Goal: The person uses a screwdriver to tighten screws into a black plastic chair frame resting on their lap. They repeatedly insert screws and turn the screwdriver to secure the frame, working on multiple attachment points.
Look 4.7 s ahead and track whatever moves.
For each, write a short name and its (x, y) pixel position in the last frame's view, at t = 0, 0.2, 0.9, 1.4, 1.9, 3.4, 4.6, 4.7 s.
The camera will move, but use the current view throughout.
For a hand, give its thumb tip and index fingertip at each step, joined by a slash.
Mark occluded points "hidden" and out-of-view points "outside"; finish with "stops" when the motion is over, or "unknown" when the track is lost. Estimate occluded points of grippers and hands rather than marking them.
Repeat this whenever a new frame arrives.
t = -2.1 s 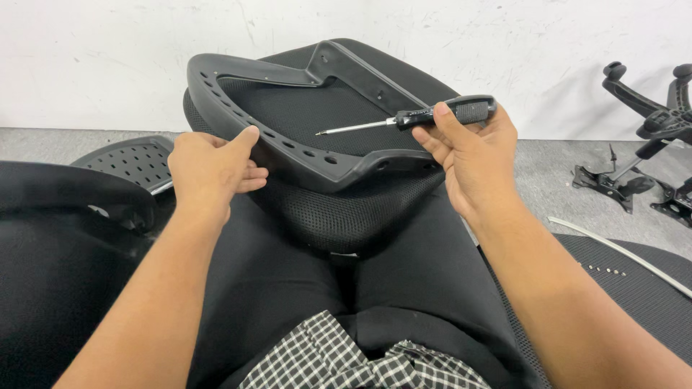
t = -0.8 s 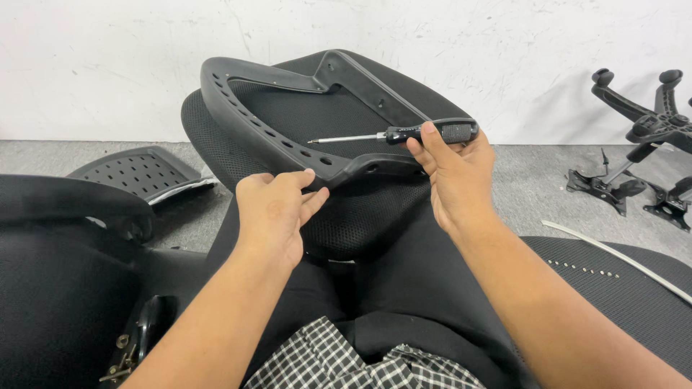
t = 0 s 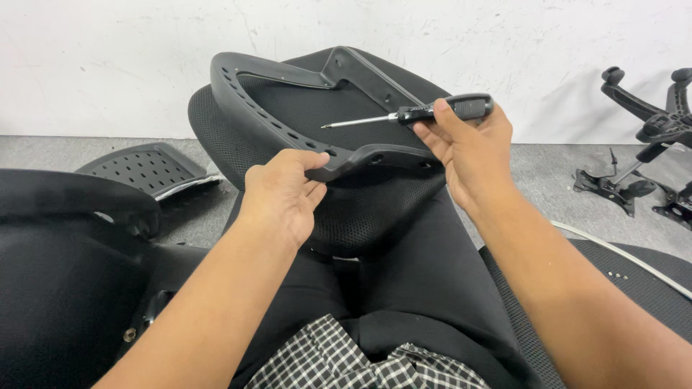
black plastic chair frame: (357, 156) (348, 143) (342, 130) (337, 145) (335, 163) (329, 166) stops
black-handled screwdriver: (411, 115) (404, 110) (410, 111) (401, 123) (401, 133) (384, 110) (385, 103) (385, 101)
small metal screw: (324, 126) (323, 131) (323, 115) (321, 128) (316, 133) (313, 140) stops
left hand: (322, 158)/(307, 163) (317, 141)/(292, 151) (308, 130)/(303, 125) (304, 138)/(286, 136) (295, 149)/(291, 128) stops
right hand: (442, 100)/(453, 105) (431, 94)/(445, 97) (442, 98)/(448, 106) (427, 111)/(444, 118) (428, 124)/(446, 123) (400, 99)/(427, 74) (431, 64)/(419, 54) (426, 66)/(411, 72)

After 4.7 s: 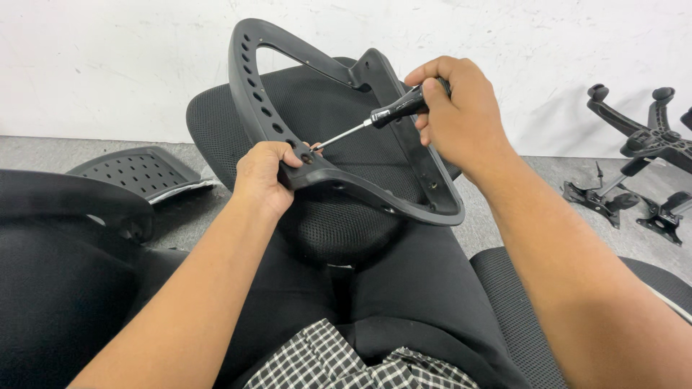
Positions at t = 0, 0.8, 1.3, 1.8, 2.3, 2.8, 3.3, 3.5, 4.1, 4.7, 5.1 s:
black-handled screwdriver: (387, 113) (367, 109) (363, 109) (360, 109) (357, 110) (359, 108) (350, 104) stops
right hand: (428, 81)/(413, 86) (396, 61)/(409, 78) (392, 60)/(388, 83) (387, 69)/(394, 71) (379, 61)/(386, 78) (375, 67)/(369, 75) (370, 70)/(364, 75) (368, 60)/(378, 82) (378, 67)/(362, 64) (373, 63)/(369, 63) (365, 55)/(372, 71)

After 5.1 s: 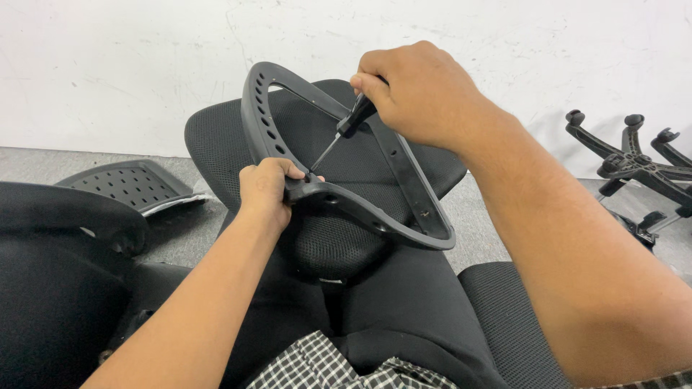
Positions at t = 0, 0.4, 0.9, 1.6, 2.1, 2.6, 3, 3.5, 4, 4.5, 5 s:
black-handled screwdriver: (347, 126) (351, 125) (354, 127) (351, 127) (353, 129) (345, 124) (341, 125) (341, 123) (337, 125) (374, 136) (364, 134)
right hand: (364, 81)/(369, 95) (379, 91)/(370, 97) (378, 96)/(365, 107) (372, 97)/(363, 100) (364, 86)/(370, 93) (377, 107)/(354, 106) (353, 91)/(358, 96) (358, 84)/(353, 93) (342, 70)/(344, 83) (390, 116)/(396, 109) (372, 111)/(386, 100)

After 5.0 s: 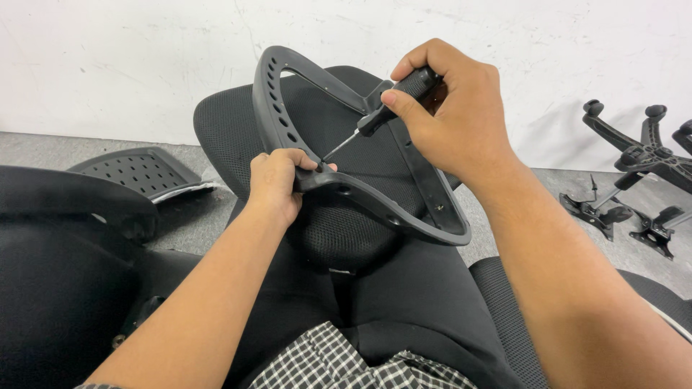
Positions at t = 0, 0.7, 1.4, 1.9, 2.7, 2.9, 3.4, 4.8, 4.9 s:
black plastic chair frame: (336, 178) (336, 177) (322, 148) stops
black-handled screwdriver: (376, 119) (390, 70) (420, 136) (413, 147) (447, 161) (460, 171) (486, 194) (508, 266) (509, 264)
left hand: (308, 162)/(295, 153) (307, 161)/(298, 153) (290, 141)/(286, 138) (298, 108)/(246, 119) (417, 161)/(410, 158) (430, 180)/(431, 177) (461, 211)/(457, 205) (499, 278)/(503, 282) (502, 275)/(505, 280)
right hand: (385, 94)/(400, 82) (413, 44)/(425, 24) (456, 131)/(460, 131) (456, 157)/(454, 156) (507, 160)/(490, 158) (516, 161)/(498, 167) (535, 183)/(524, 189) (562, 296)/(560, 284) (555, 292)/(552, 282)

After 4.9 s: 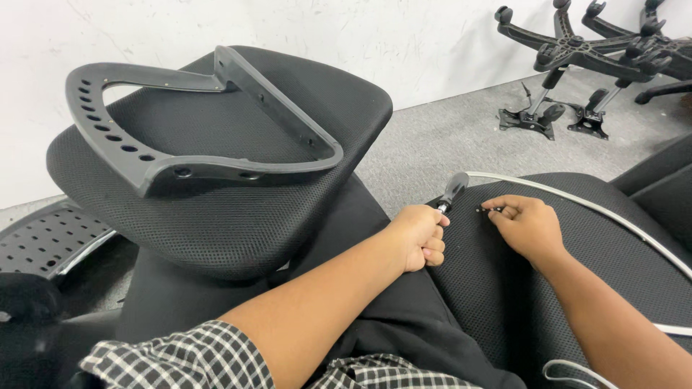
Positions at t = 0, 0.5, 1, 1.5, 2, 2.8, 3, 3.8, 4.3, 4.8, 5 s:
right hand: (493, 217)/(489, 208) (479, 212)/(478, 212) (481, 208)/(483, 207) (476, 213)/(480, 211) (479, 214)/(480, 209) (477, 214)/(480, 210) (479, 211)/(478, 210) (477, 211)/(478, 210) (475, 216)/(480, 214) stops

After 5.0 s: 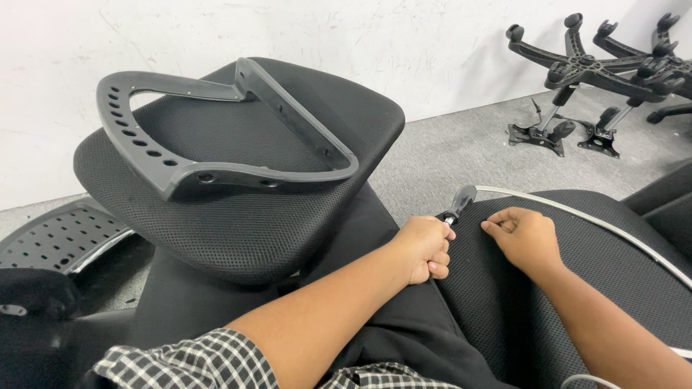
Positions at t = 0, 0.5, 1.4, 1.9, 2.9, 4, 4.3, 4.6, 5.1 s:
black-handled screwdriver: (449, 218) (447, 219) (447, 215) (449, 208) (355, 129) (299, 183) (304, 158) (320, 140) (317, 138)
small metal screw: hidden hidden hidden (455, 213) (388, 152) hidden hidden (209, 175) (206, 178)
left hand: (448, 229)/(449, 233) (448, 230)/(449, 233) (447, 226)/(449, 231) (455, 215)/(451, 222) (380, 151)/(379, 159) (284, 240)/(283, 245) (241, 197)/(244, 203) (200, 178)/(211, 183) (192, 182)/(202, 182)
right hand: (485, 227)/(495, 225) (490, 228)/(493, 221) (492, 220)/(491, 216) (462, 215)/(457, 212) (396, 153)/(387, 145) (333, 137)/(324, 132) (346, 133)/(351, 114) (368, 120)/(377, 101) (368, 118)/(377, 90)

